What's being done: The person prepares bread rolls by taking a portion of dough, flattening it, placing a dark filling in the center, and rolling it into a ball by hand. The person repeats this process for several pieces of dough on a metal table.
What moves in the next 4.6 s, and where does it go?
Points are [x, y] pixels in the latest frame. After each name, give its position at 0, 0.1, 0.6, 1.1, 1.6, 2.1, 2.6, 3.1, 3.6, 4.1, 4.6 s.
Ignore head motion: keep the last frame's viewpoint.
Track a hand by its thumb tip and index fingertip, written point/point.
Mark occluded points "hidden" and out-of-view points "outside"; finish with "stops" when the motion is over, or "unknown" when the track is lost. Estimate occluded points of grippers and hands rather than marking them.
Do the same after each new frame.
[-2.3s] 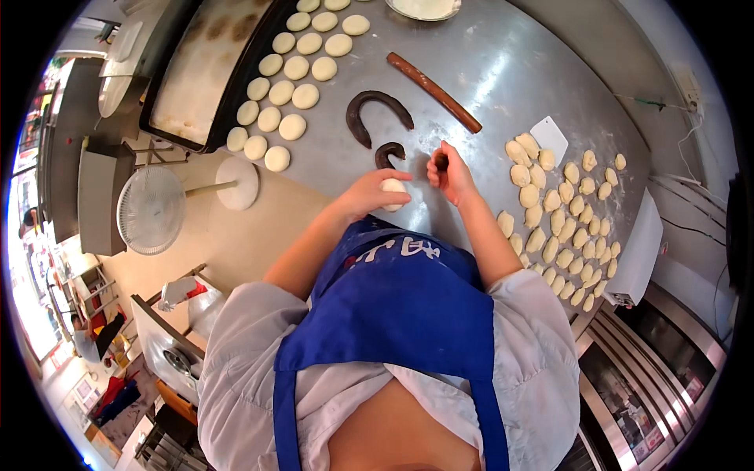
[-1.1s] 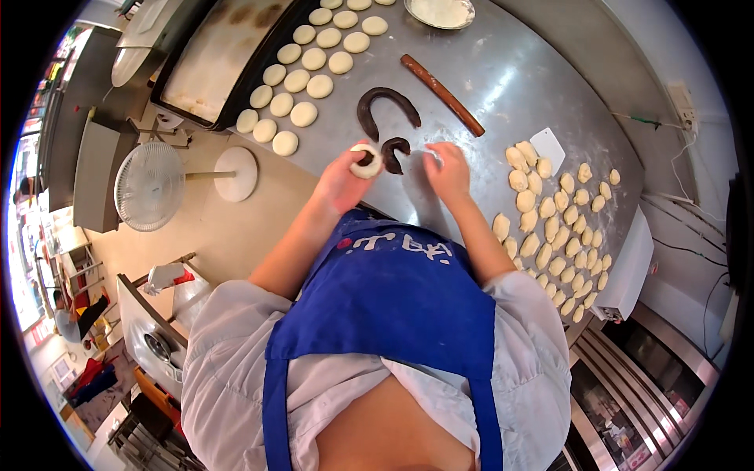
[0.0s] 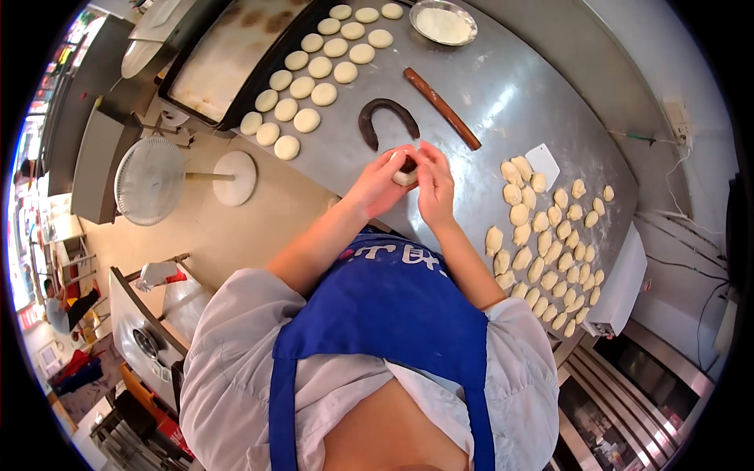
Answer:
white dough portion: [404, 172] [400, 162] [373, 136] [351, 108] [327, 80] [315, 78] [282, 64] [264, 74] [265, 84] [266, 92] [310, 10]
small lump of dark filling: [408, 164] [401, 160] [376, 138] hidden hidden hidden hidden hidden hidden hidden hidden
left hand: [401, 151]/[416, 148] [393, 146]/[409, 141] [374, 137]/[380, 120] [348, 114]/[371, 109] [338, 81]/[355, 77] [306, 64]/[335, 68] [275, 54]/[307, 59] [273, 71]/[271, 64] [296, 75]/[283, 53] [268, 98]/[264, 86] [310, 12]/[307, 10]
right hand: [420, 169]/[415, 152] [428, 160]/[423, 140] [394, 112]/[364, 123] [349, 110]/[346, 116] [348, 59]/[340, 55] [312, 68]/[313, 61] [276, 56]/[282, 50] [279, 64]/[289, 44] [344, 65]/[351, 62] outside outside

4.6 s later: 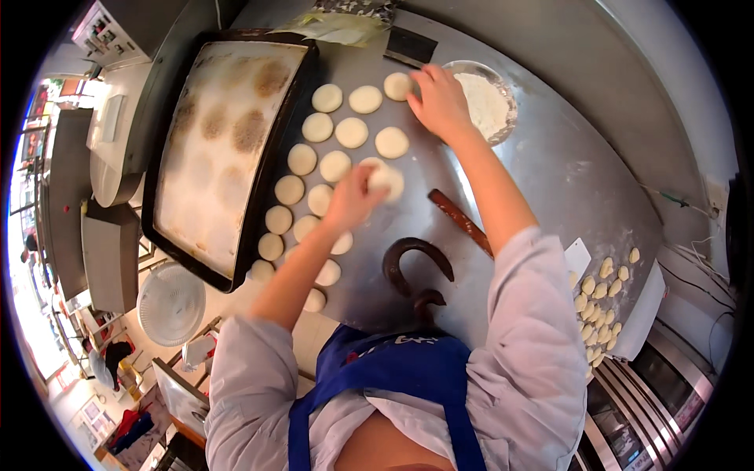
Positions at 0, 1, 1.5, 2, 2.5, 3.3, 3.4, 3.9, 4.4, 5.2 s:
white dough portion: [385, 184] [417, 115] stops
white dough portion: [557, 234] [557, 234] [557, 234] [557, 234] [557, 234] [530, 216] [530, 218] [482, 252] [435, 263] [415, 289]
left hand: [387, 190]/[374, 170] [320, 327]/[322, 313] [477, 413]/[484, 406] [468, 420]/[474, 412] [470, 407]/[474, 398] [372, 347]/[368, 335] [390, 346]/[386, 333] [442, 352]/[444, 339] [436, 323]/[453, 320] [413, 341]/[426, 329]
right hand: [412, 96]/[415, 76] [459, 309]/[463, 298] [414, 411]/[414, 401] [457, 380]/[466, 369] [473, 357]/[482, 343] [545, 257]/[550, 251] [546, 262]/[556, 255] [498, 308]/[506, 298] [462, 355]/[468, 342] [417, 363]/[411, 356]

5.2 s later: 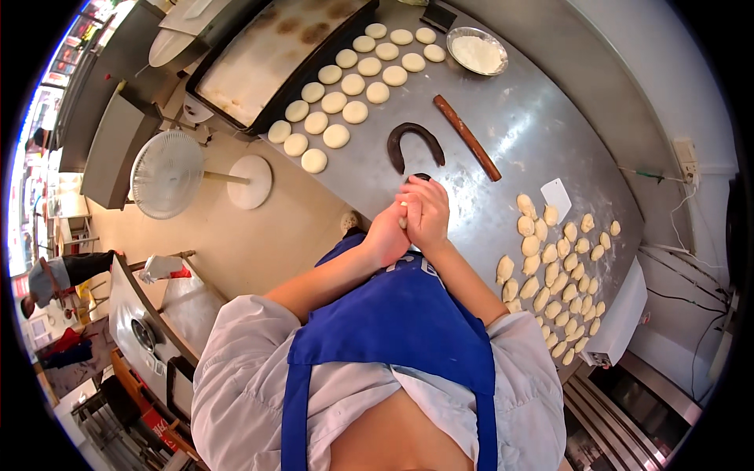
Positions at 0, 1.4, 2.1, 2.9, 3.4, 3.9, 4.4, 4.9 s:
white dough portion: [403, 217] [409, 222] [403, 218] [394, 211] [410, 202] [382, 198] [406, 197] [418, 200]
small lump of dark filling: hidden hidden [449, 191] [448, 182] [418, 191] [381, 192] [406, 196] hidden
left hand: [403, 198]/[416, 192] [413, 214]/[410, 199] [430, 213]/[425, 187] [394, 195]/[407, 194] [406, 175]/[430, 181] [376, 184]/[389, 184] [409, 189]/[415, 188] [419, 192]/[429, 180]
right hand: [407, 198]/[401, 193] [423, 188]/[429, 177] [448, 180]/[447, 194] [457, 169]/[439, 173] [419, 194]/[422, 171] [422, 211]/[426, 205] [428, 202]/[427, 201] [425, 194]/[422, 177]

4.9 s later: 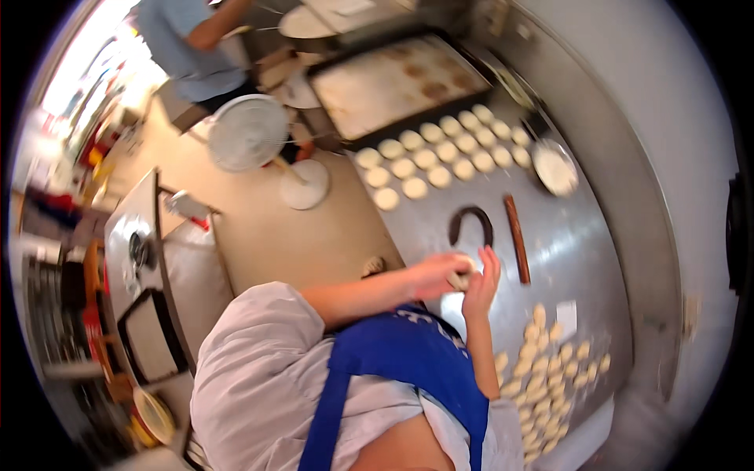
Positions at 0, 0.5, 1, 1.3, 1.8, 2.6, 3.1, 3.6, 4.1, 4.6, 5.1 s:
white dough portion: [462, 272] [466, 246] [468, 263] [468, 273] [469, 288] [483, 282] hidden hidden hidden hidden [416, 235]
left hand: [467, 265]/[478, 260] [467, 252]/[476, 237] [462, 239]/[476, 236] [466, 256]/[467, 241] [480, 266]/[489, 284] [481, 258]/[492, 277] [457, 236]/[473, 247] [435, 228]/[451, 241] [433, 248]/[433, 220] [448, 236]/[451, 205] [419, 243]/[415, 225]
right hand: [470, 269]/[474, 255] [473, 237]/[462, 232] [461, 243]/[457, 241] [476, 254]/[467, 257] [479, 281]/[478, 272] [493, 285]/[495, 270] [463, 248]/[459, 238] [441, 238]/[441, 226] [489, 273]/[504, 263] [497, 285]/[506, 276] [488, 283]/[492, 277]

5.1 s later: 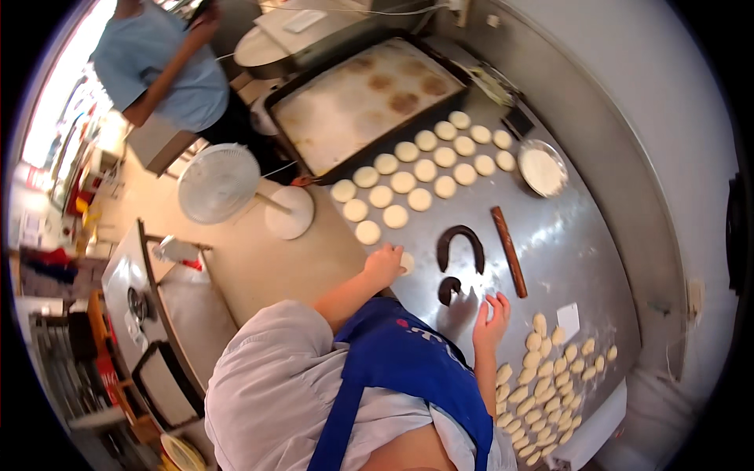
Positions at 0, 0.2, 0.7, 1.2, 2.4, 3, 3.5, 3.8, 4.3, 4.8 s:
white dough portion: [404, 263] [407, 267] [401, 265] [395, 263] [388, 254] stops
white dough portion: [540, 325] [540, 325] [540, 325] [540, 325] [513, 317] [480, 305] [482, 290] [467, 298] [442, 309] [420, 318]
left hand: [409, 269]/[402, 251] [410, 278]/[404, 261] [424, 254]/[420, 242] [395, 266]/[392, 256] [459, 318]/[460, 312] [483, 308]/[492, 304] [487, 296]/[497, 295] [481, 291]/[490, 303] [463, 282]/[477, 290] [432, 292]/[442, 302]
right hand: [483, 305]/[486, 298] [482, 301]/[483, 296] [480, 309]/[483, 305] [467, 305]/[468, 302] [511, 318]/[521, 310] [488, 302]/[489, 289] [492, 295]/[488, 280] [478, 303]/[472, 297] [463, 295]/[459, 278] [426, 296]/[422, 294]

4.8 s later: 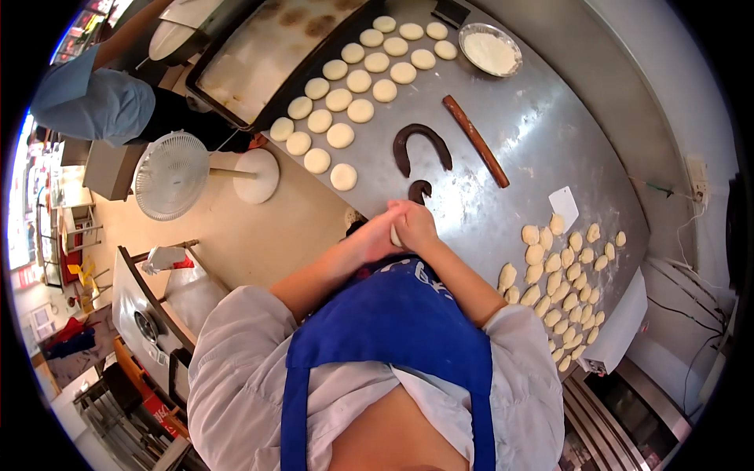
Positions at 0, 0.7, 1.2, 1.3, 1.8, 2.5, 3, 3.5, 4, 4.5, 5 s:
white dough portion: [396, 234] hidden hidden hidden [411, 210] [404, 211] [394, 229] [401, 225] [389, 212] [394, 217] [404, 209]
short dark filling strip: [417, 190] [432, 200] [422, 203] [422, 204] hidden hidden [422, 207] stops
small lump of dark filling: hidden hidden hidden hidden [456, 208] [428, 210] [399, 228] [417, 216] [413, 213] [408, 209] [403, 205]
left hand: [399, 202]/[416, 210] [423, 231]/[420, 190] [420, 230]/[430, 195] [423, 229]/[432, 194] [425, 200]/[429, 198] [421, 199]/[428, 199] [399, 217]/[402, 217] [406, 201]/[417, 204] [392, 193]/[404, 198] [395, 200]/[409, 200] [408, 203]/[417, 196]
right hand: [395, 208]/[391, 207] [432, 212]/[437, 193] [437, 204]/[442, 202] [439, 209]/[445, 210] [463, 188]/[457, 200] [419, 213]/[421, 196] [416, 216]/[414, 216] [408, 220]/[416, 207] [457, 176]/[453, 198] [429, 191]/[424, 189] [415, 214]/[418, 208]

